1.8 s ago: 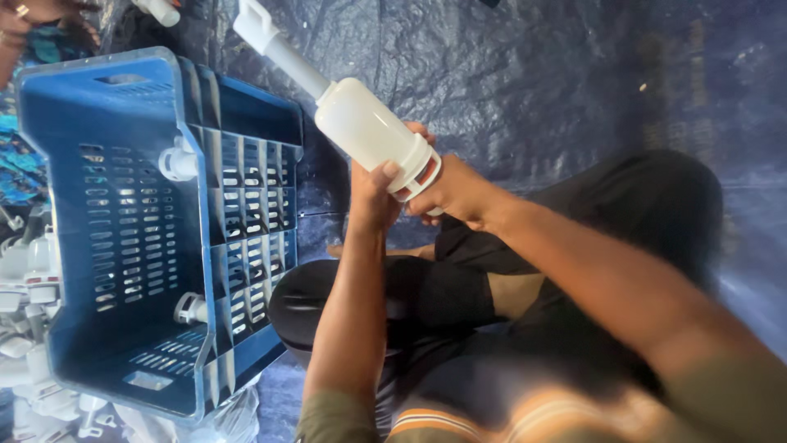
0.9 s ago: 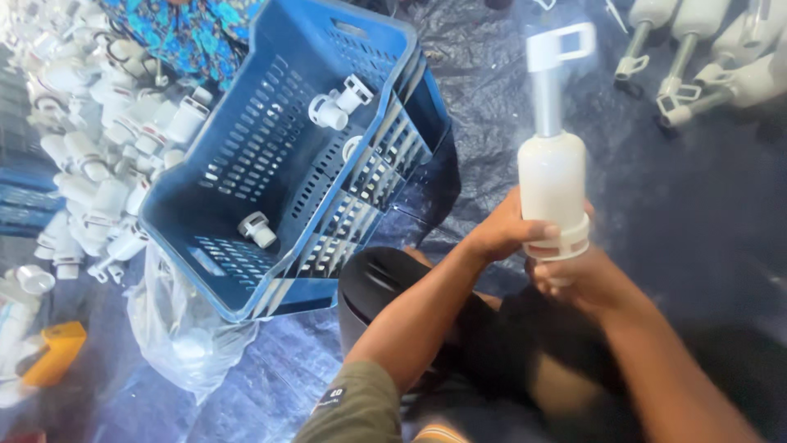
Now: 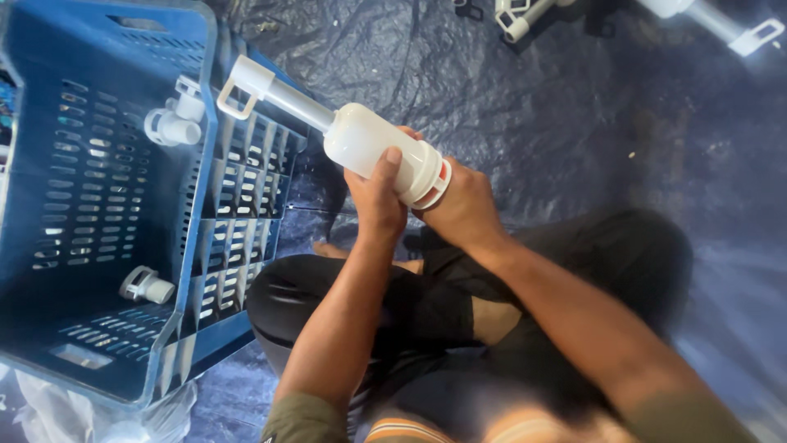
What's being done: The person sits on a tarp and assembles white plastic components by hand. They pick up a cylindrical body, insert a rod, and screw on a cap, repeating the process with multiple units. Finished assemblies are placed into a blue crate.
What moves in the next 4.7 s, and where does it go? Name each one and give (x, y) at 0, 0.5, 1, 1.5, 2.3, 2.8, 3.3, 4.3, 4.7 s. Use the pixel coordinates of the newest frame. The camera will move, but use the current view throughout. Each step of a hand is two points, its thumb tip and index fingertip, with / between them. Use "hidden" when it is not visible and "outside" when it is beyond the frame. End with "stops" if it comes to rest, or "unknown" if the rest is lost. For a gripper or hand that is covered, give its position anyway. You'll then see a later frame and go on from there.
white flush valve assembly with grey rod and slotted base: (366, 143) (386, 141) (375, 134) (384, 146) (396, 127) (405, 131) (398, 130) (435, 143) (435, 148)
left hand: (395, 151)/(394, 133) (404, 173)/(422, 141) (405, 143)/(370, 104) (397, 147)/(360, 97) (407, 112)/(374, 104) (429, 124)/(389, 105) (414, 116)/(391, 104) (240, 172)/(307, 88) (223, 183)/(279, 93)
right hand: (406, 193)/(425, 170) (424, 231)/(415, 207) (397, 198)/(415, 160) (417, 188)/(431, 160) (417, 191)/(431, 153) (417, 183)/(428, 154) (421, 208)/(419, 189) (458, 193)/(459, 168) (460, 182)/(478, 149)

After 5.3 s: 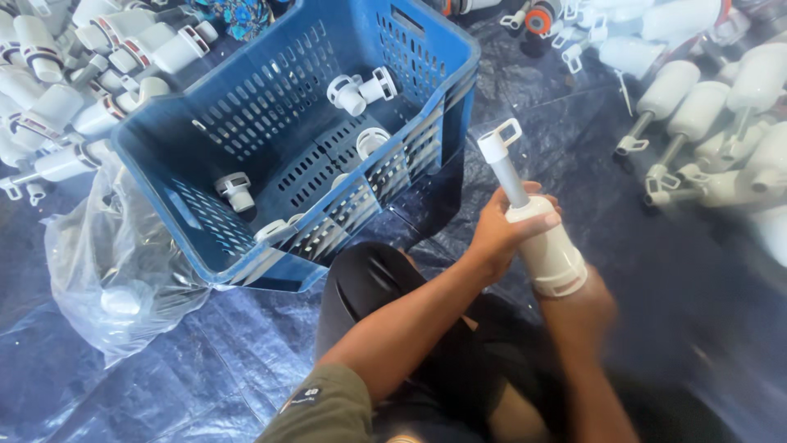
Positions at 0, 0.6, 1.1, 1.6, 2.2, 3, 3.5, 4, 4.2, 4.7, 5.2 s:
white flush valve assembly with grey rod and slotted base: (542, 237) (544, 231) (562, 229) (558, 262) (556, 235) (554, 227) (565, 245) (548, 213) (563, 248) (571, 248) (562, 241)
clear plastic bag of black washers: (117, 268) (117, 268) (117, 268) (117, 268) (117, 268) (117, 268) (117, 268) (117, 268) (117, 268) (116, 260) (140, 278)
left hand: (552, 222)/(534, 188) (572, 250)/(545, 209) (582, 260)/(557, 202) (554, 294)/(588, 266) (554, 256)/(577, 240) (579, 255)/(563, 219) (569, 277)/(582, 224) (564, 242)/(557, 204) (448, 294)/(459, 270) (224, 259)/(183, 235) (211, 285)/(203, 286)
right hand: (537, 273)/(566, 260) (515, 278)/(544, 265) (529, 277)/(532, 260) (506, 338)/(501, 313) (541, 320)/(498, 301) (515, 297)/(518, 274) (507, 303)/(518, 278) (544, 286)/(530, 260) (543, 283)/(535, 263) (559, 264)/(567, 251) (555, 266)/(560, 255)

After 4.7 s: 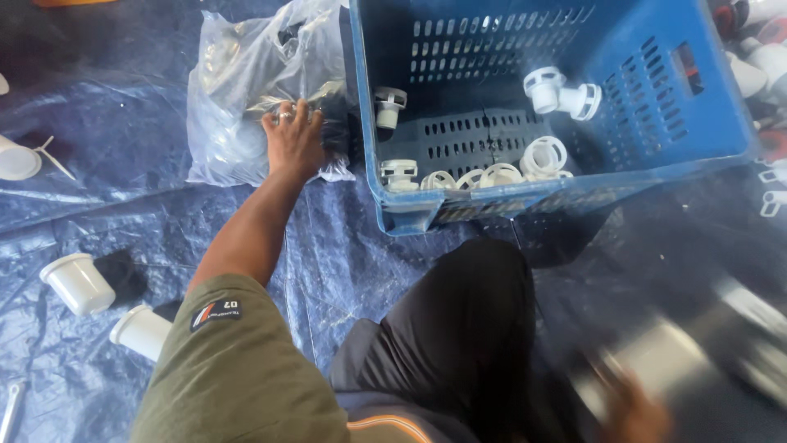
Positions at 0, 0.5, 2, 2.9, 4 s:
white flush valve assembly with grey rod and slotted base: (658, 361) (649, 347) (653, 360) (679, 412) (726, 379)
clear plastic bag of black washers: (264, 98) (260, 124) (268, 156) (267, 131) (267, 131)
left hand: (336, 155)/(317, 110) (302, 169)/(293, 165) (315, 122)/(313, 124) (698, 423)/(712, 421) (735, 354)/(741, 358)
right hand: (638, 367)/(646, 358) (629, 364)/(633, 355) (629, 367)/(623, 360) (691, 396)/(674, 378) (718, 374)/(758, 354)

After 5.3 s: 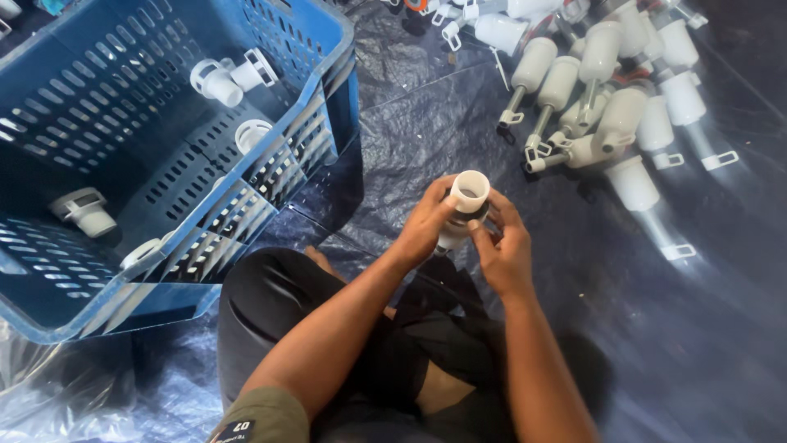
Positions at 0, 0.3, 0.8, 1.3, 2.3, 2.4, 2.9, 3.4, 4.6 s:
white flush valve assembly with grey rod and slotted base: (466, 207) (466, 212) (454, 239) outside hidden hidden hidden hidden hidden
black rubber washer: (469, 213) (469, 218) (458, 248) (28, 398) hidden hidden hidden hidden hidden
white valve body with grey rod and orange seal: (534, 65) (534, 65) (534, 65) (534, 65) (534, 65) (534, 65) (534, 65) (528, 73) (501, 141)
left hand: (456, 199)/(465, 180) (453, 213)/(465, 187) (436, 211)/(455, 221) outside outside outside (415, 85)/(425, 84) (509, 107)/(502, 95) (528, 236)/(501, 222)
right hand: (471, 221)/(485, 189) (472, 223)/(490, 192) (473, 238)/(469, 230) (448, 258)/(448, 240) (454, 233)/(460, 223) (444, 219)/(448, 215) (530, 215)/(547, 185) (651, 226)/(602, 157) (637, 252)/(570, 172)

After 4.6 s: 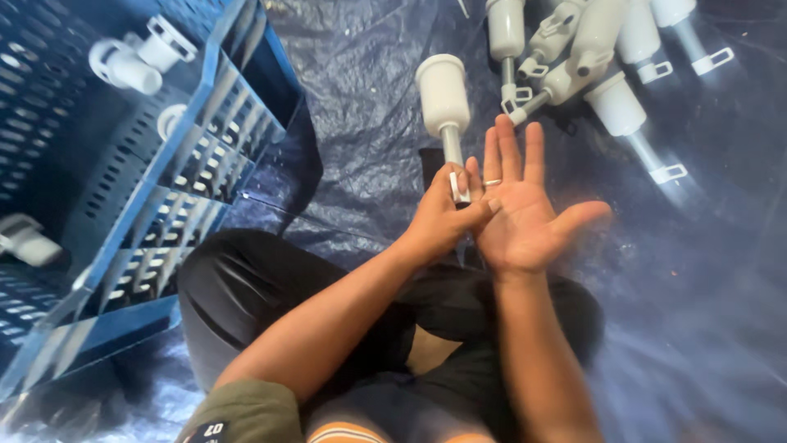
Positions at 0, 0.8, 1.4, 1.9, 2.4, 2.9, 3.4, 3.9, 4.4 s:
white valve body with grey rod and orange seal: (444, 98) (422, 124) (437, 131) (426, 133) (424, 133) (424, 136) (421, 138) (420, 148) (434, 110)
left hand: (493, 200)/(463, 188) (494, 201)/(467, 187) (494, 208)/(482, 183) (512, 216)/(485, 188) (517, 220)/(494, 181) (520, 219)/(495, 176) (521, 215)/(493, 177) (518, 219)/(494, 178) (492, 186)/(483, 176)
right hand: (606, 210)/(530, 123) (592, 197)/(522, 117) (626, 210)/(560, 112) (607, 238)/(574, 120) (619, 243)/(578, 121) (607, 243)/(574, 119) (610, 240)/(571, 118) (619, 234)/(570, 117) (537, 156)/(498, 146)

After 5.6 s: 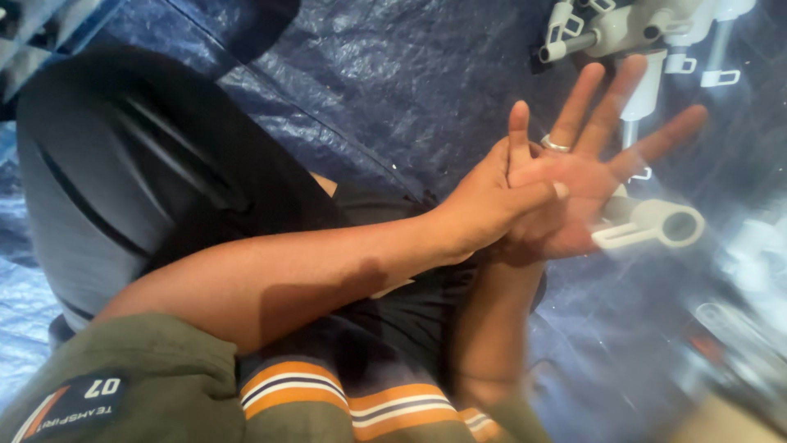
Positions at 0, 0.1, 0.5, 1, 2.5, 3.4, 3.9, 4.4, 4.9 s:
white valve body with grey rod and orange seal: (639, 221) (642, 224) (643, 226) (643, 229) (525, 161) (460, 109) (451, 69) (460, 74) (476, 66)
left hand: (552, 187)/(552, 146) (554, 192)/(555, 148) (561, 196)/(569, 150) (560, 196)/(567, 147) (567, 252)/(642, 74) (440, 128)/(476, 71) outside outside unknown
right hand: (697, 227)/(700, 109) (704, 227)/(706, 106) (695, 228)/(705, 107) (695, 233)/(709, 110) (496, 133)/(489, 107) (445, 137)/(483, 114) (423, 131)/(434, 127) (418, 135)/(426, 113) (439, 116)/(454, 101)

